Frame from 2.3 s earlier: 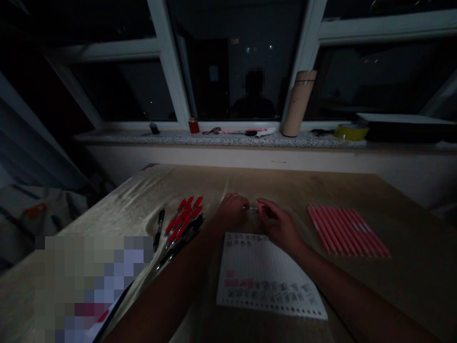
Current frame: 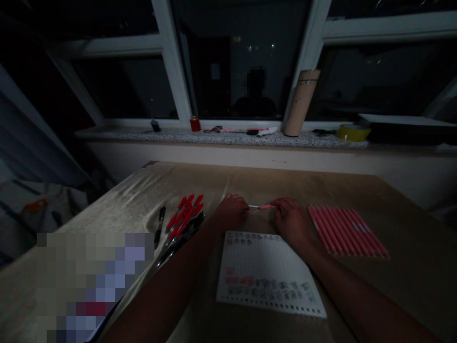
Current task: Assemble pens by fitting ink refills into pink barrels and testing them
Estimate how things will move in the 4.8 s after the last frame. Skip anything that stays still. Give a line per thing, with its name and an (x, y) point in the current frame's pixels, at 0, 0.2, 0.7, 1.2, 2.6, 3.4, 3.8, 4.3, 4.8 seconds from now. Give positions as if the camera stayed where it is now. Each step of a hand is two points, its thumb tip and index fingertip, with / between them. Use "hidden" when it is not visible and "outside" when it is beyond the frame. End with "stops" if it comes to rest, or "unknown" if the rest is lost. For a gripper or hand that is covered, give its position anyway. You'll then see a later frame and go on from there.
pink pen front barrel: (266, 207) (266, 207) (256, 212) (261, 212) (263, 212) (263, 212) (263, 211) (257, 211) (255, 211)
left hand: (249, 213)/(248, 213) (245, 210)/(246, 209) (235, 202)/(238, 202) (232, 202)/(232, 200) (227, 190)/(231, 193) (236, 209)/(239, 206) (235, 207)/(239, 206) (242, 213)/(244, 209) (245, 212)/(245, 212)
right hand: (280, 212)/(270, 207) (279, 212)/(270, 206) (272, 215)/(264, 213) (276, 212)/(271, 205) (286, 191)/(282, 194) (280, 200)/(277, 199) (277, 204)/(274, 203) (266, 213)/(260, 212) (261, 216)/(257, 214)

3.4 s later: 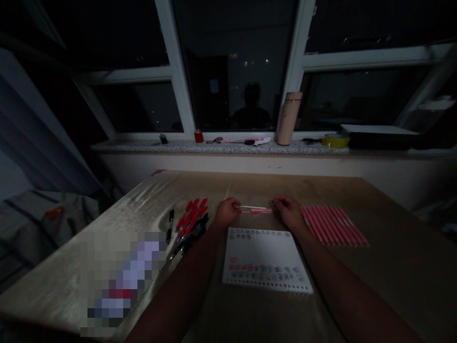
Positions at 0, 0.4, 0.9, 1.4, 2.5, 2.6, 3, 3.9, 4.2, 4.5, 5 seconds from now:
left hand: (237, 210)/(240, 207) (236, 209)/(240, 207) (243, 213)/(244, 210) (245, 213)/(246, 213) (252, 211)/(251, 210) (251, 211)/(251, 210) (256, 213)/(255, 211) (243, 209)/(244, 209) (243, 211)/(245, 209) (245, 210)/(246, 209) (248, 211)/(250, 209)
right hand: (275, 201)/(273, 200) (273, 204)/(270, 203) (263, 212)/(259, 211) stops

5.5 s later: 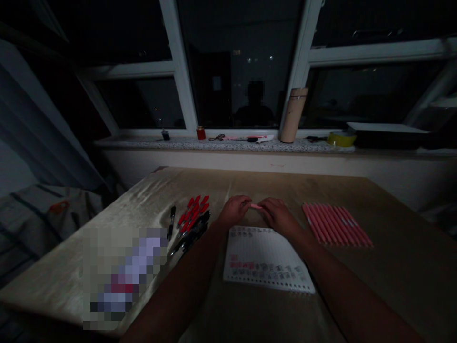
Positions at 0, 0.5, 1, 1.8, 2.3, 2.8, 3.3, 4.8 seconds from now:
pink pen front barrel: (258, 207) (265, 201) (267, 201) (268, 201) (266, 202) (266, 201) (266, 202) (262, 206)
left hand: (250, 205)/(252, 202) (248, 200)/(249, 198) (246, 200)/(247, 197) (243, 201)/(246, 196) (240, 199)/(243, 196) (247, 209)/(247, 208) (250, 201)/(251, 202) (254, 195)/(255, 191)
right hand: (261, 210)/(257, 208) (266, 202)/(263, 199) (267, 202)/(269, 200) (269, 201)/(270, 191) (266, 203)/(268, 195) (265, 203)/(267, 196) (264, 203)/(266, 197) (261, 207)/(257, 200)

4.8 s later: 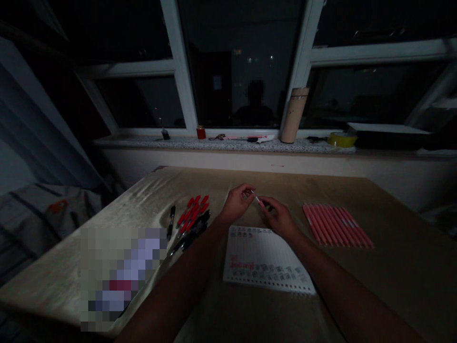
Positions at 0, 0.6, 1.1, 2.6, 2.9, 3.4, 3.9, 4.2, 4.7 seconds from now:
short pink pen rear barrel: hidden hidden hidden hidden hidden (241, 201) (247, 178) (248, 181) (255, 189)
left hand: (255, 195)/(256, 191) (242, 204)/(243, 201) (245, 202)/(245, 203) (258, 192)/(256, 190) (251, 198)/(254, 195) (243, 203)/(237, 208) (249, 182)/(248, 182) (252, 184)/(250, 184) (258, 193)/(256, 190)

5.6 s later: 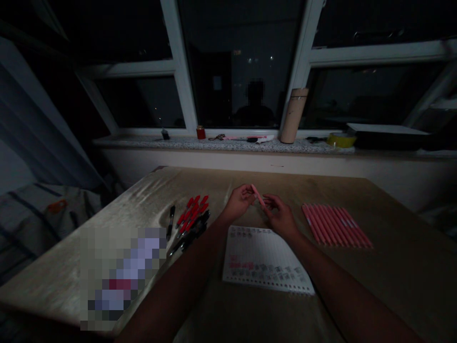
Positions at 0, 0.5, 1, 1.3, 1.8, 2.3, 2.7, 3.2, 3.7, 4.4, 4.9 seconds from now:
short pink pen rear barrel: (256, 192) (253, 193) (250, 195) (248, 195) (241, 193) stops
left hand: (260, 196)/(256, 194) (258, 196)/(254, 196) (255, 199)/(253, 199) (253, 198)/(250, 198) (245, 195)/(243, 195) (243, 194)/(241, 194) (245, 195)/(243, 194) stops
right hand: (263, 207)/(263, 197) (265, 206)/(265, 195) (267, 204)/(268, 194) (267, 202)/(268, 195) (268, 201)/(268, 199) (267, 202)/(268, 199) (270, 199)/(269, 208) (267, 201)/(267, 203) (267, 201)/(269, 200) (269, 199)/(268, 201) (270, 199)/(269, 209)

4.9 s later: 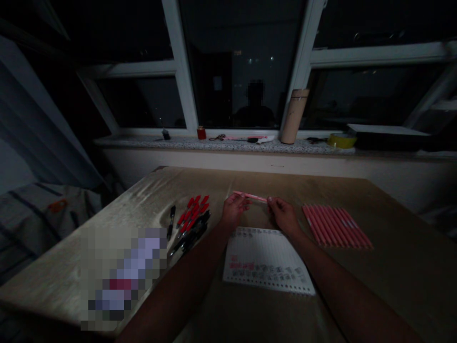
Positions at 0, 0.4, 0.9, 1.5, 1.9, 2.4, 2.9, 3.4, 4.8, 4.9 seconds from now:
pink pen front barrel: (262, 200) (262, 200) (262, 199) (264, 200) (262, 200) (266, 197) (276, 197) (277, 197) stops
short pink pen rear barrel: (242, 193) (242, 193) (244, 193) (245, 194) (246, 195) (251, 195) (257, 198) stops
left hand: (245, 195)/(246, 196) (246, 194)/(246, 195) (240, 192)/(244, 193) (238, 192)/(242, 193) (240, 193)/(243, 194) (244, 194)/(247, 195) (253, 201)/(251, 197) stops
right hand: (270, 199)/(269, 210) (271, 199)/(270, 209) (272, 198)/(270, 207) (266, 202)/(267, 204) (270, 199)/(270, 210) (275, 196)/(274, 204) (287, 194)/(273, 195) (286, 195)/(279, 196) stops

